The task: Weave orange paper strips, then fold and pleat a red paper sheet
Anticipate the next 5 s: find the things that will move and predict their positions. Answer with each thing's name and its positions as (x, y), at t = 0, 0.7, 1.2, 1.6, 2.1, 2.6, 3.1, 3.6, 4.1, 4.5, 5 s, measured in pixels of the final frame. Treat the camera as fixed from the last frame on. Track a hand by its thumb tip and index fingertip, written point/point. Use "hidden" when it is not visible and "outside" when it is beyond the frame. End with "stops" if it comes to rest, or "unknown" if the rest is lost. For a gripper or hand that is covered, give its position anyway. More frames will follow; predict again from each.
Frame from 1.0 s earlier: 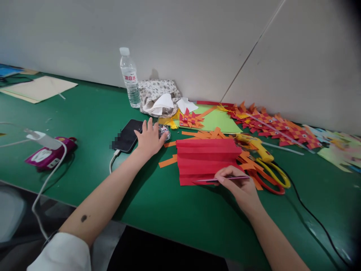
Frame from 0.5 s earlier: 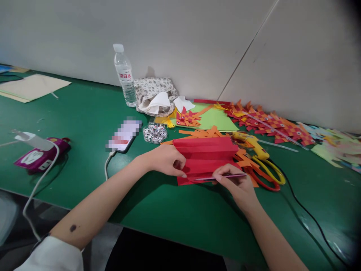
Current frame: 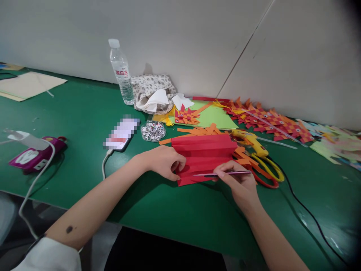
thin purple pen: (223, 174) (215, 166) (218, 167) (212, 170) (213, 170) (213, 171) (217, 170) (218, 170) (213, 172) stops
right hand: (216, 171)/(219, 175) (201, 164)/(204, 168) (203, 164)/(209, 170) (198, 167)/(204, 173) (201, 165)/(208, 173) (199, 166)/(206, 175) (204, 165)/(211, 173) (205, 165)/(212, 173) (200, 167)/(206, 175) stops

